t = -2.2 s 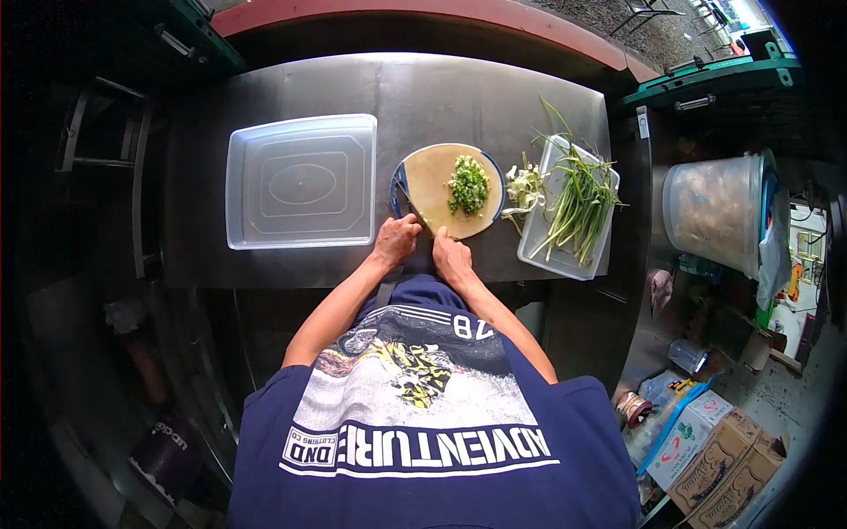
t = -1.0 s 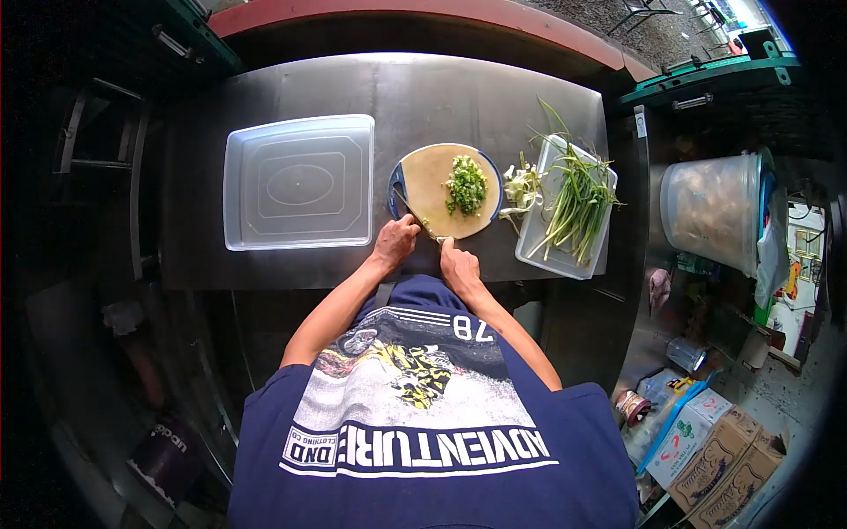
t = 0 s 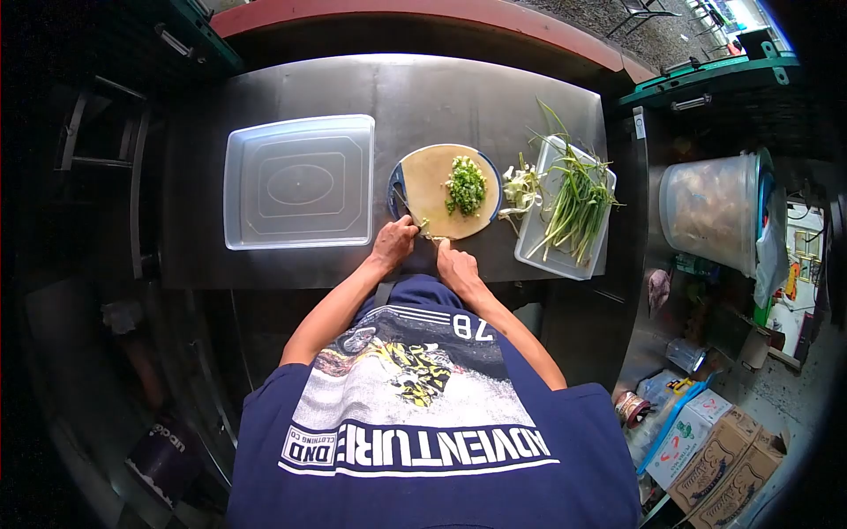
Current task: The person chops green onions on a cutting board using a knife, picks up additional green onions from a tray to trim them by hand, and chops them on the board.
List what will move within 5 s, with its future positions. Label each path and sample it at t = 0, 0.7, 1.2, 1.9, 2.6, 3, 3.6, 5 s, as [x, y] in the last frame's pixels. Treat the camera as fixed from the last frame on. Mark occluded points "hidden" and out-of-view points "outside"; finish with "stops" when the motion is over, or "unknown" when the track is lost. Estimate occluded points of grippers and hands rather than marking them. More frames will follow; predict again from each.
kitchen knife: [412, 214] [419, 216] [431, 208] [429, 212] [424, 206] [423, 213] stops

